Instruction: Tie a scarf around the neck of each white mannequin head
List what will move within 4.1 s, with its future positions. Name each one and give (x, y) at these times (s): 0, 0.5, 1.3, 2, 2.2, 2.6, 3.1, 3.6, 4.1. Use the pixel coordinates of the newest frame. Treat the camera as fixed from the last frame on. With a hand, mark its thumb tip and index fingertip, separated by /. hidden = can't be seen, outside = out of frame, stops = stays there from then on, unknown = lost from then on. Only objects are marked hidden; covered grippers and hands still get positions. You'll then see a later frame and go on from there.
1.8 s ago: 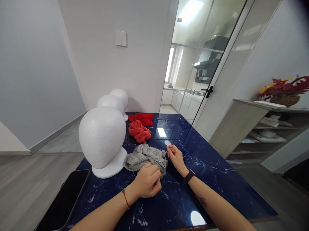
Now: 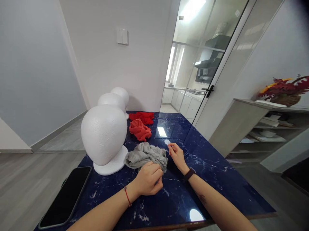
grey scarf: (146, 155) (146, 155) (153, 159) (162, 160) (165, 157) (167, 158) (173, 159) (174, 162) (169, 164)
left hand: (159, 177)/(161, 180) (159, 177)/(161, 181) (145, 155)/(147, 151) (151, 162)/(153, 152) (144, 155)/(149, 147) (142, 153)/(138, 141) (163, 174)/(163, 159) (155, 165)/(159, 153) (144, 158)/(144, 147)
right hand: (169, 146)/(168, 147) (169, 146)/(168, 147) (158, 159)/(157, 152) (171, 145)/(168, 146) (186, 137)/(184, 138) (222, 137)/(217, 138) (196, 135)/(193, 134) (153, 176)/(147, 170) (146, 201)/(140, 182)

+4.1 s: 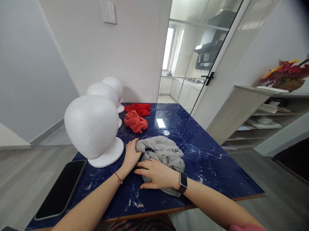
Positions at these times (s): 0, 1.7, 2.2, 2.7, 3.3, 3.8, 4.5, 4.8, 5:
grey scarf: (164, 154) (202, 152) (206, 152) (206, 152) (203, 153) (205, 153) (202, 170) (200, 173) (201, 166)
white foam mannequin head: (92, 128) hidden (105, 125) (142, 127) stops
right hand: (140, 190)/(134, 173) (172, 135)/(175, 139) (190, 130)/(191, 129) (189, 130)/(190, 128) (179, 131)/(180, 130) (173, 134)/(172, 133) outside (175, 188)/(164, 179) (177, 166)/(171, 161)

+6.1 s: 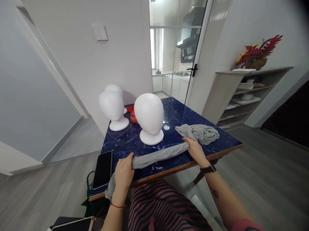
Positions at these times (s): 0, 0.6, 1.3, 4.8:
grey scarf: (189, 135) (191, 132) (190, 132) (177, 135)
left hand: (131, 163)/(135, 154) (142, 159)/(144, 152) (142, 159)/(144, 154) (149, 141)/(152, 137)
right hand: (188, 144)/(182, 139) (189, 143)/(184, 139) (187, 140)/(184, 139) (158, 144)/(157, 140)

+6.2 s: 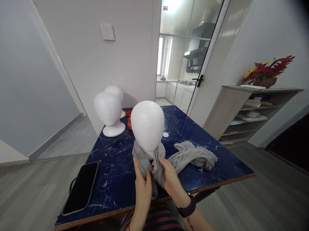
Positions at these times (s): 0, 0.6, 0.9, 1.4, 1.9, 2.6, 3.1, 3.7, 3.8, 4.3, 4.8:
grey scarf: (158, 166) (174, 164) (177, 164) (180, 173) (175, 125) (146, 143) (167, 151) (170, 148) (165, 151) (160, 161) (162, 165)
left hand: (150, 170)/(140, 157) (152, 175)/(160, 161) (153, 171)/(159, 168) (155, 162)/(158, 159) (157, 163)/(160, 158) (155, 163)/(159, 162) unknown
right hand: (159, 157)/(157, 160) (152, 162)/(153, 166) (151, 168)/(150, 176) (223, 196)/(211, 186) (183, 91)/(182, 80) (139, 101)/(139, 104) (152, 106)/(153, 106) (176, 148)/(175, 150) (171, 151)/(170, 152) (162, 155)/(153, 158) (168, 183)/(165, 162)

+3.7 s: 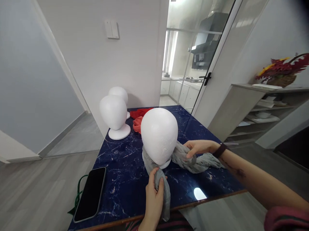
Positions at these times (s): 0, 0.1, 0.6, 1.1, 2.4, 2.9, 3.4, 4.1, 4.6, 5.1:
grey scarf: (179, 157) (174, 160) (170, 172) (170, 174) (161, 189) (165, 196) (162, 169) (158, 171) (158, 170) (163, 178)
left hand: (162, 177)/(160, 169) (163, 177)/(164, 170) (168, 180)/(165, 169) (163, 175)/(164, 170) unknown
right hand: (186, 158)/(184, 158) (180, 160)/(179, 161) (171, 166)/(162, 169) (177, 193)/(173, 170) outside outside unknown

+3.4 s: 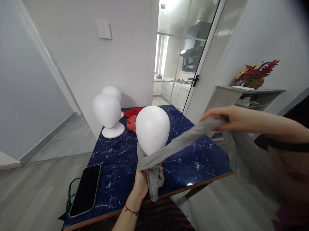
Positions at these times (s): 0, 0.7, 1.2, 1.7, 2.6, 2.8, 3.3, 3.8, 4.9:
grey scarf: (154, 160) (151, 163) (152, 162) (156, 169) (156, 176) (155, 174) (156, 174) (155, 166) (158, 169)
left hand: (148, 160)/(159, 163) (155, 165)/(158, 166) (163, 174)/(154, 163) (155, 178)/(140, 172) unknown

